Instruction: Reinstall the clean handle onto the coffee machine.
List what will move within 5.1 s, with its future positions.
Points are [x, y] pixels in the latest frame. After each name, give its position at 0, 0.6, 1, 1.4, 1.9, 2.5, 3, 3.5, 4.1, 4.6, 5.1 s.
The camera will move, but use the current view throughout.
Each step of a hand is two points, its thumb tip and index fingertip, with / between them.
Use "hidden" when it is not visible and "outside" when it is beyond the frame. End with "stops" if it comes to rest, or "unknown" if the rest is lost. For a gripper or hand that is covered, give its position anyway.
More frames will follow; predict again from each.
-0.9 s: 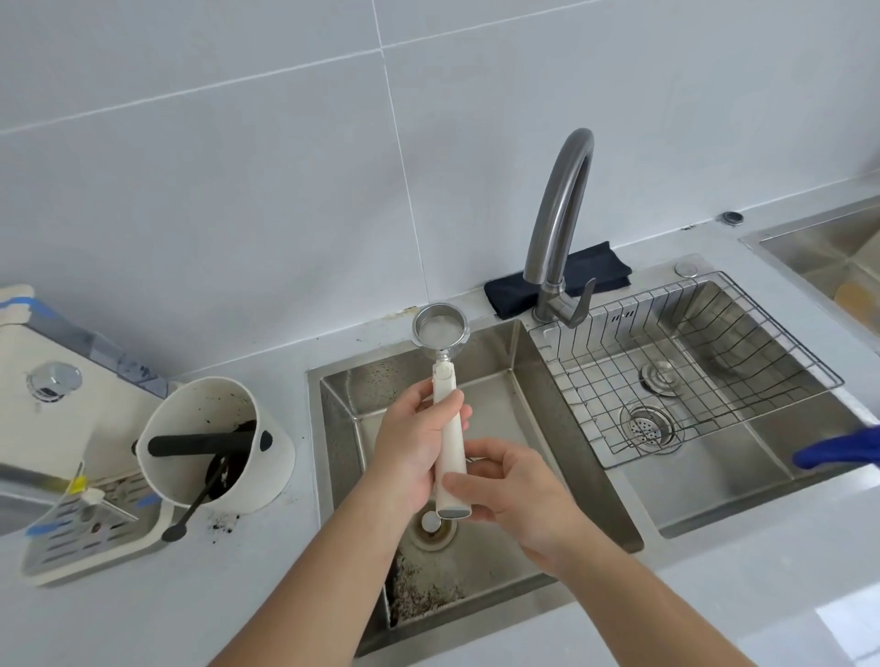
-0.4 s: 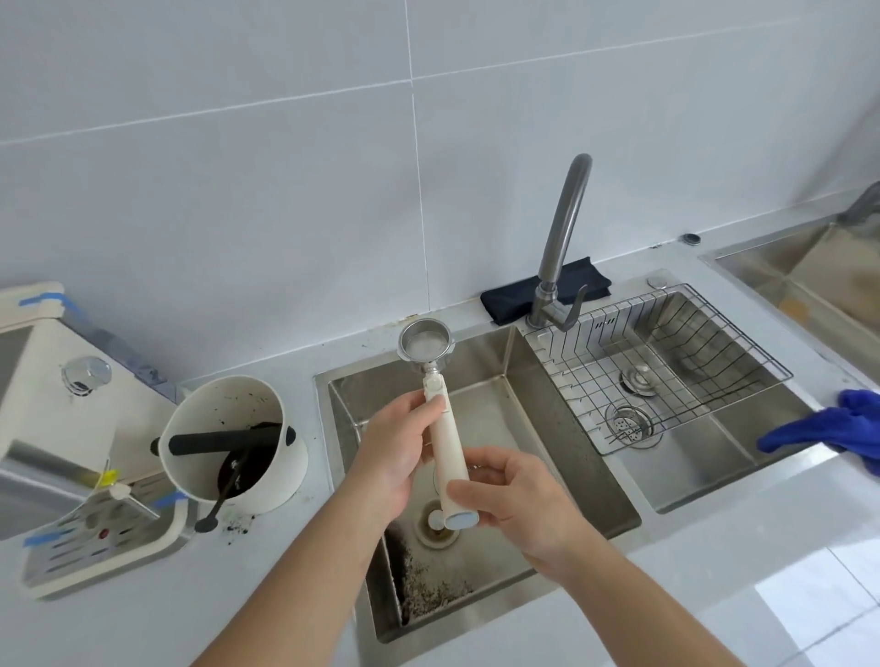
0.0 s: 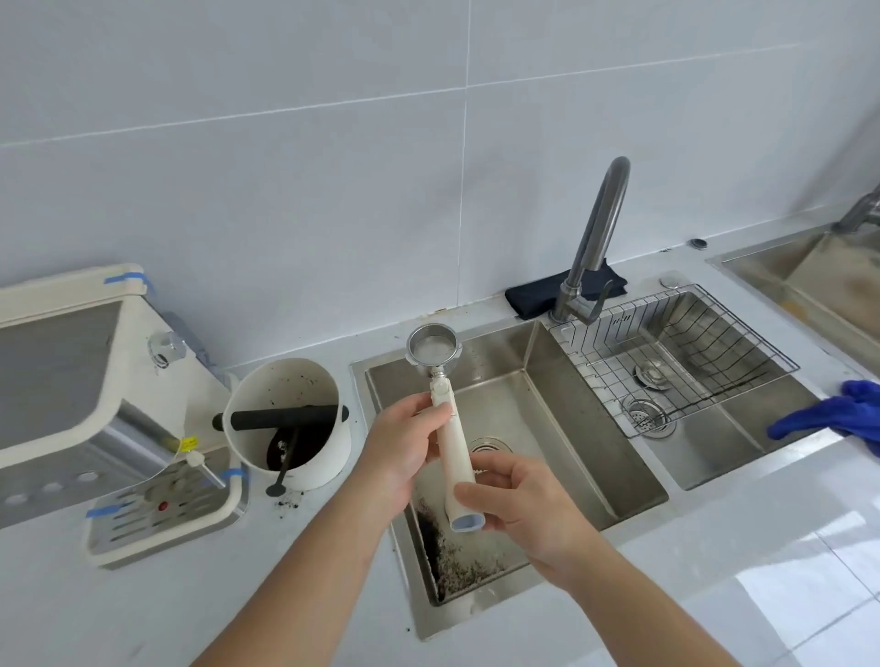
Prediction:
cream-handled metal portafilter: [447, 424] [364, 490] [307, 550] [221, 603] [136, 636] [92, 657] [97, 618] [86, 589] [65, 557] [31, 555] [21, 548]
left hand: [449, 408]/[456, 400] [377, 465]/[386, 458] [318, 527]/[330, 512] [237, 573]/[246, 552] [153, 600]/[162, 578] [107, 622]/[119, 607] outside outside [6, 405]/[42, 364] stops
right hand: [453, 493]/[442, 469] [362, 573]/[359, 541] [306, 650]/[308, 612] outside/[225, 664] outside outside outside [72, 663]/[86, 619] [39, 618]/[59, 568] outside/[20, 565] outside/[16, 542]

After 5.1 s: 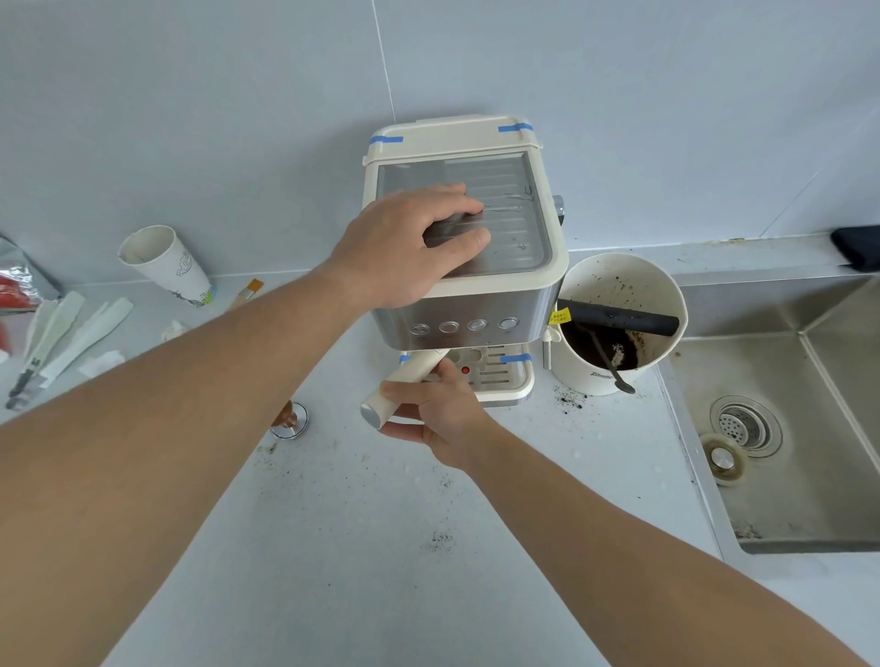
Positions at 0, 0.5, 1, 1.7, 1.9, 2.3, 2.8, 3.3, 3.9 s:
cream-handled metal portafilter: [413, 371] [407, 375] [375, 363] [416, 383] [427, 386] [447, 385] [460, 390] stops
left hand: [482, 229]/[483, 203] [480, 228]/[482, 205] [479, 226]/[483, 204] [480, 232]/[482, 202] [481, 242]/[484, 202] [477, 247]/[486, 205] [477, 248]/[486, 207] [470, 245]/[482, 209] [478, 264]/[482, 222]
right hand: [375, 393]/[398, 365] [368, 400]/[392, 370] [337, 369]/[371, 358] [382, 414]/[400, 374] [393, 417]/[408, 380] [415, 430]/[426, 392] [432, 437]/[439, 392] [437, 421]/[439, 396] [476, 394]/[467, 384]

